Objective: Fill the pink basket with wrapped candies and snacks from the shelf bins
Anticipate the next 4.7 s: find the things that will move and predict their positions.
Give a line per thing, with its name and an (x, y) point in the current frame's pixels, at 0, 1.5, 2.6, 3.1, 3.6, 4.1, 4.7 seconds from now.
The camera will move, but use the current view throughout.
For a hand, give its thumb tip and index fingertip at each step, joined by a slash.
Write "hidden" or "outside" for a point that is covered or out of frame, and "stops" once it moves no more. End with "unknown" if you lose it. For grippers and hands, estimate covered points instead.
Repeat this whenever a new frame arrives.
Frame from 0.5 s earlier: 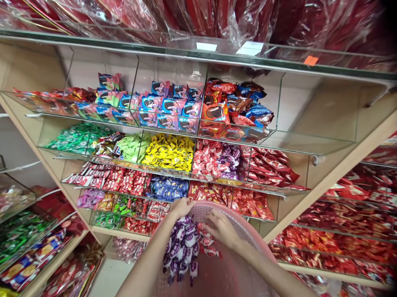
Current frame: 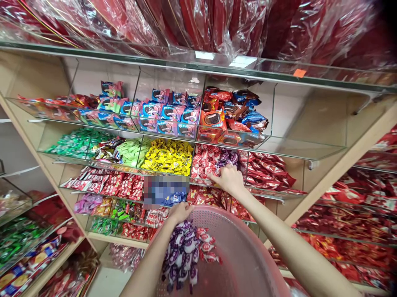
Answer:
pink plastic basket: (218, 266) (218, 277) (218, 266) (219, 273) (220, 275) (218, 271) (219, 269)
red and white wrapped candy: (213, 176) (204, 242) hidden hidden hidden hidden hidden
red and white wrapped candy: hidden hidden (210, 170) (213, 167) (207, 223) (199, 222) hidden
right hand: (210, 173)/(221, 175) (206, 256)/(206, 245) (206, 169)/(217, 171) (212, 169)/(218, 174) (206, 226)/(209, 222) (200, 227)/(198, 220) (202, 171)/(202, 169)

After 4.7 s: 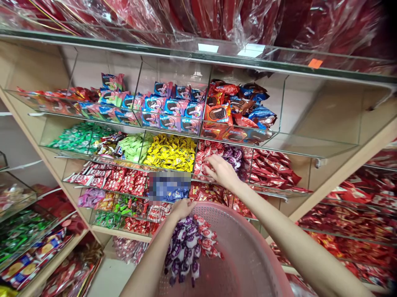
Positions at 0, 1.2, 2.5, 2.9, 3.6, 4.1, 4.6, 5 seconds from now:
pink plastic basket: (220, 264) (220, 266) (222, 274) (221, 274) (219, 269) (219, 263) stops
red and white wrapped candy: hidden (201, 165) (215, 221) (218, 232) hidden hidden hidden hidden
right hand: (205, 168)/(204, 166) (197, 168)/(205, 172) (218, 221)/(221, 227) (224, 234)/(224, 233) (220, 240)/(219, 235) (203, 169)/(210, 166) (198, 162)/(205, 160) (203, 162)/(211, 166)

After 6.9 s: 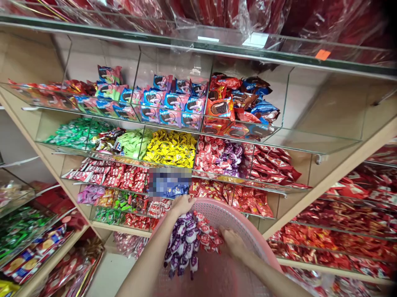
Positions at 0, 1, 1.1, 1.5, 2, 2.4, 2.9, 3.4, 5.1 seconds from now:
pink plastic basket: (220, 262) (220, 259) (220, 258) (221, 262) (220, 265) (219, 264) (218, 254) (219, 253) (221, 261)
red and white wrapped candy: hidden (202, 154) (204, 153) (210, 169) (212, 203) (213, 224) hidden hidden hidden
right hand: (223, 243)/(219, 233) (198, 155)/(208, 156) (201, 156)/(209, 159) (210, 174)/(215, 176) unknown

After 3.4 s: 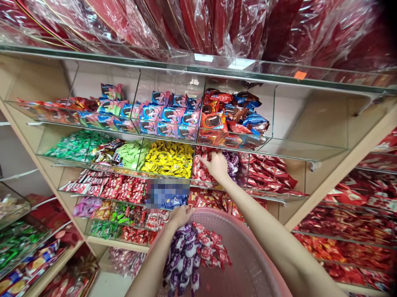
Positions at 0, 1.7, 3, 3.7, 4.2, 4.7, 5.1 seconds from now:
pink plastic basket: (220, 268) (222, 278) (223, 281) (223, 284) (222, 285) (222, 284) (221, 276)
red and white wrapped candy: hidden hidden (201, 154) (210, 221) (218, 249) (214, 239) hidden

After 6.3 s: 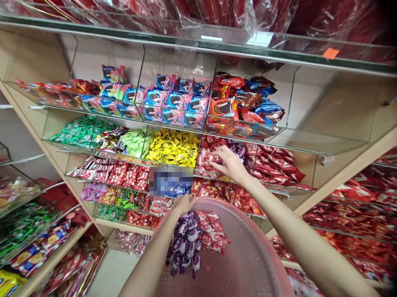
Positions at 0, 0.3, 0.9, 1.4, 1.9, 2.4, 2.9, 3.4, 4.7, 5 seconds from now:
red and white wrapped candy: (211, 158) (215, 193) (211, 221) hidden hidden hidden hidden hidden hidden hidden
red and white wrapped candy: hidden hidden hidden hidden (208, 152) (210, 154) (207, 194) (208, 211) hidden hidden
right hand: (212, 164)/(210, 157) (218, 198)/(216, 192) (212, 224)/(213, 219) (205, 192)/(210, 191) (210, 163)/(207, 154) (212, 162)/(209, 154) (207, 198)/(206, 189) (207, 211)/(209, 208) (215, 163)/(219, 158) (216, 163)/(219, 160)

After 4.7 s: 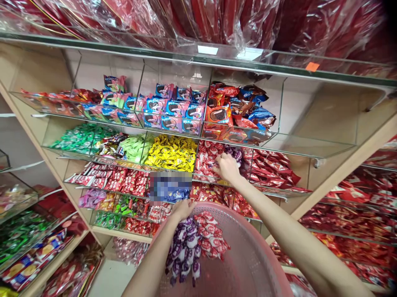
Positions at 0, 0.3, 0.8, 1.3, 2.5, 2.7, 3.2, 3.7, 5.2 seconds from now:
pink plastic basket: (221, 264) (221, 266) (222, 273) (223, 277) (222, 269) (222, 267) (223, 272) (223, 273) (222, 267)
red and white wrapped candy: (215, 164) (217, 165) (216, 165) (209, 230) hidden hidden hidden hidden hidden
red and white wrapped candy: hidden hidden hidden hidden hidden (226, 168) (226, 168) (219, 196) hidden
right hand: (213, 168)/(217, 163) (214, 168)/(217, 164) (213, 169)/(216, 165) (206, 233)/(209, 230) (226, 170)/(225, 166) (225, 171)/(227, 165) (223, 170)/(226, 168) (217, 200)/(221, 198) (214, 169)/(218, 170)

